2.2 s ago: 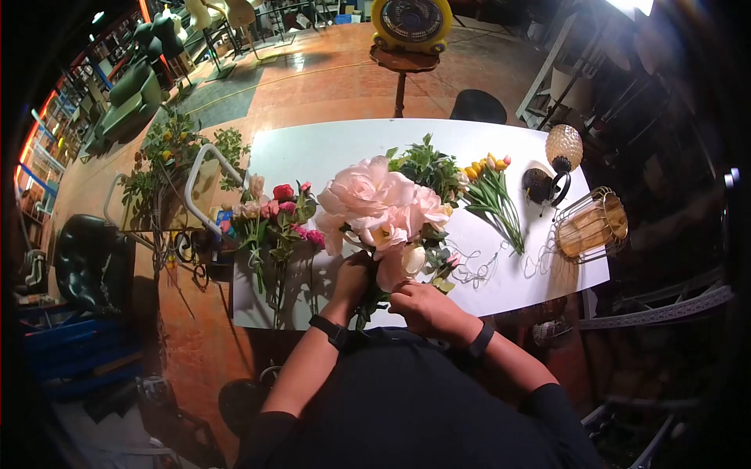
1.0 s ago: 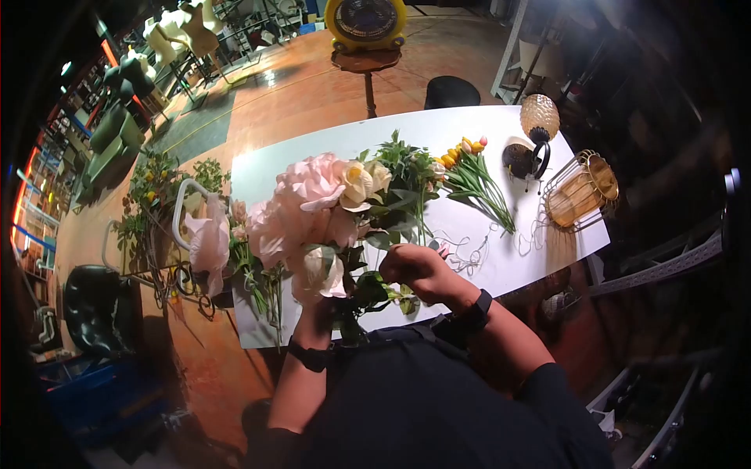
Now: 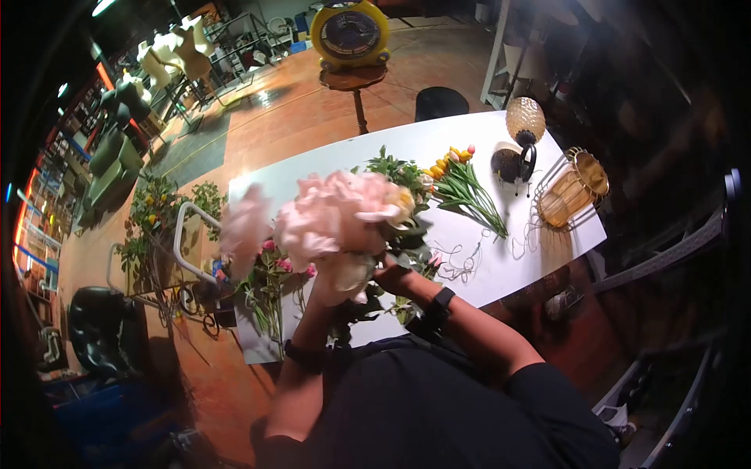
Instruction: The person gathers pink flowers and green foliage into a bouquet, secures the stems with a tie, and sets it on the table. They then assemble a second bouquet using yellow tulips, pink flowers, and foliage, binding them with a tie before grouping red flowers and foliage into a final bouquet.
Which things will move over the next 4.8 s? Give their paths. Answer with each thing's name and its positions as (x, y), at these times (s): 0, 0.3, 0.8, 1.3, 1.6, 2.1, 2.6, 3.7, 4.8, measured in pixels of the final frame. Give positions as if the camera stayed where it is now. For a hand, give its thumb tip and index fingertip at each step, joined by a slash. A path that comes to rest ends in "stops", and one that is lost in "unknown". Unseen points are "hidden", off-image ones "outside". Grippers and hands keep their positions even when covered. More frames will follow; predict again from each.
pink rose bouquet: (346, 240) (368, 251) (369, 249) (368, 253) (371, 252) (361, 245) (346, 242) (330, 238) (318, 237)
left hand: (363, 282)/(351, 261) (350, 274)/(349, 271) (354, 284)/(353, 275) (353, 282)/(353, 283) (350, 278)/(361, 284) (339, 278)/(352, 279) (325, 285)/(330, 272) (339, 271)/(341, 254) (335, 277)/(333, 252)
right hand: (362, 273)/(357, 263) (371, 332)/(356, 322) (358, 269)/(354, 261) (360, 293)/(355, 283) (360, 295)/(355, 283) (365, 284)/(356, 280) (358, 279)/(358, 273) (357, 272)/(355, 264) (350, 266)/(337, 253)

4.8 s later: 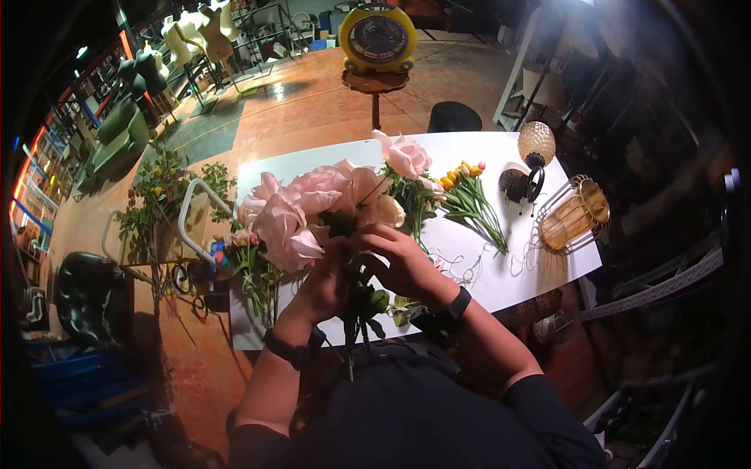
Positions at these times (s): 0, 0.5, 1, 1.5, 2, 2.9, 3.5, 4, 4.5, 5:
pink rose bouquet: (338, 225) (340, 222) (338, 220) (337, 218) (342, 219) (338, 222) (348, 261) (349, 278) (346, 275) (344, 274)
left hand: (349, 267)/(351, 242) (343, 257)/(346, 242) (336, 251)/(336, 242) (338, 256)/(344, 249) (342, 259)/(354, 252) (347, 267)/(351, 252) (349, 287)/(352, 278) (347, 305)/(344, 298) (339, 294)/(336, 277) (347, 297)/(339, 279)
right hand: (366, 257)/(356, 243) (371, 260)/(362, 251) (375, 276)/(373, 267) (353, 261)/(343, 243) (364, 263)/(353, 247) (368, 267)/(356, 251) (363, 289)/(358, 277) (362, 299)/(352, 291) (360, 299)/(351, 291) (356, 301)/(349, 292)

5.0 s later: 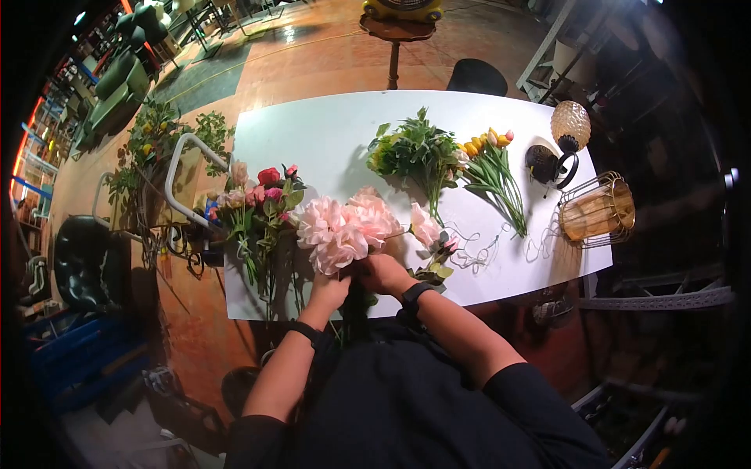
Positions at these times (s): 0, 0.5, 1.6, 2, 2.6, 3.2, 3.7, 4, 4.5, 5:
left hand: (352, 273)/(343, 252) (347, 279)/(348, 271) (339, 279)/(343, 266) (338, 281)/(344, 263) (341, 279)/(344, 262) (342, 279)/(346, 263) stops

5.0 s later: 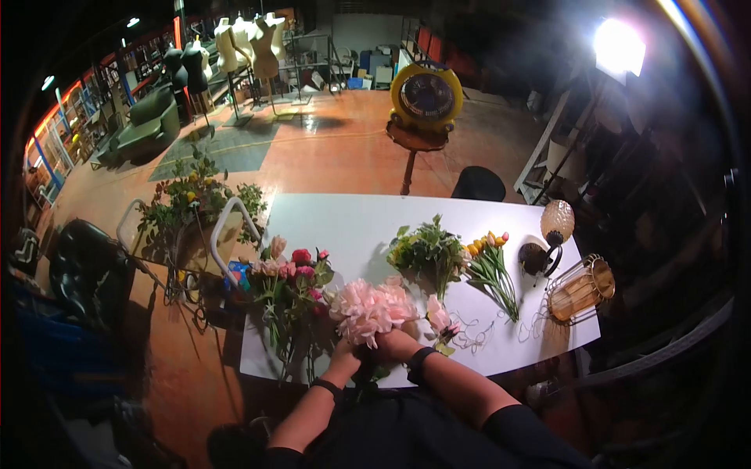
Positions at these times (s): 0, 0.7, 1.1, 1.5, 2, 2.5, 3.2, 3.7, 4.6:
right hand: (373, 352)/(370, 346) (374, 352)/(379, 352) (379, 356)/(382, 354) (384, 357)/(387, 354) (391, 355)/(393, 351) (398, 356)/(398, 351) (395, 350)/(396, 346) (385, 348)/(389, 344) (392, 357)/(387, 349)

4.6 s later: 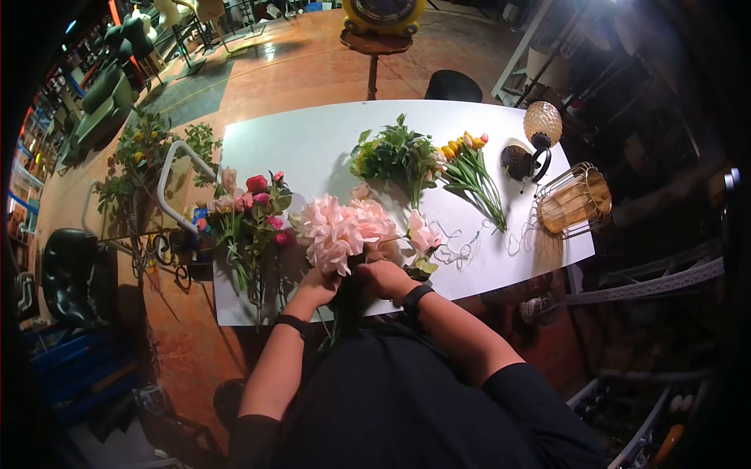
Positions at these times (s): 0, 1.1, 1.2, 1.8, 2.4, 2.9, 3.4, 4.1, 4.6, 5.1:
pink rose bouquet: (345, 244) (343, 253) (346, 263) (351, 279) (346, 287) (348, 282) (344, 278) (339, 281) (337, 285) (334, 286)
left hand: (338, 278)/(341, 263) (338, 249)/(344, 243) (340, 257)/(346, 247) (346, 275)/(348, 280) (345, 295)/(347, 292) (348, 293)/(352, 288) (344, 297)/(348, 287) (340, 296)/(342, 288) stops
right hand: (367, 281)/(360, 273) (372, 254)/(364, 240) (372, 261)/(363, 247) (370, 291)/(362, 283) (361, 296)/(361, 294) (364, 289)/(362, 287) (357, 278)/(355, 271) (353, 286)/(345, 275) (347, 296)/(346, 287) (345, 298)/(343, 289)

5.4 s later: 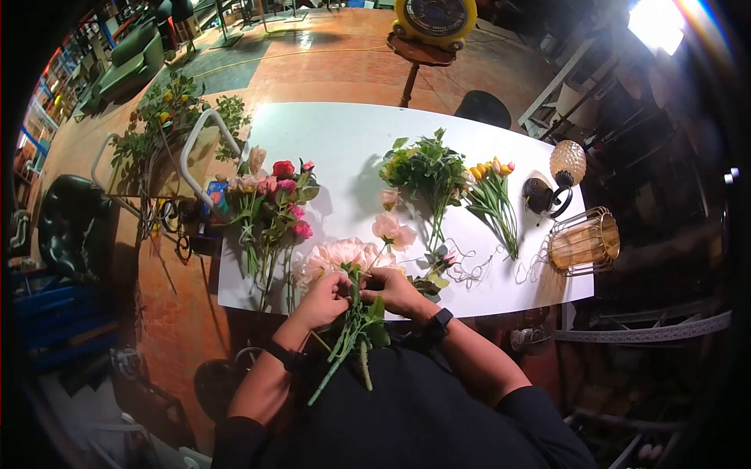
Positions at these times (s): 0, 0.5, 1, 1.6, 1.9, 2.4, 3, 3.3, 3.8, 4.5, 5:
pink rose bouquet: (352, 285) (356, 285) (356, 286) (359, 288) (360, 292) (362, 294) (354, 250) (354, 170) (346, 186) (334, 172) (344, 157)
left hand: (350, 300)/(353, 289) (346, 301)/(352, 287) (350, 305)/(352, 296) (355, 310)/(353, 301) (354, 316)/(353, 307) (354, 315)/(349, 311) (373, 335)/(349, 296) (383, 293)/(362, 251) (382, 271)/(375, 253) (356, 242)/(351, 225) (350, 227)/(348, 223)
right hand: (360, 295)/(362, 290) (362, 296)/(361, 292) (361, 296)/(360, 295) (361, 298)/(361, 295) (376, 304)/(373, 299) (381, 309)/(377, 301) (362, 294)/(348, 277) (368, 261)/(365, 236) (398, 274)/(398, 251) (428, 265)/(437, 213) (406, 260)/(408, 233)

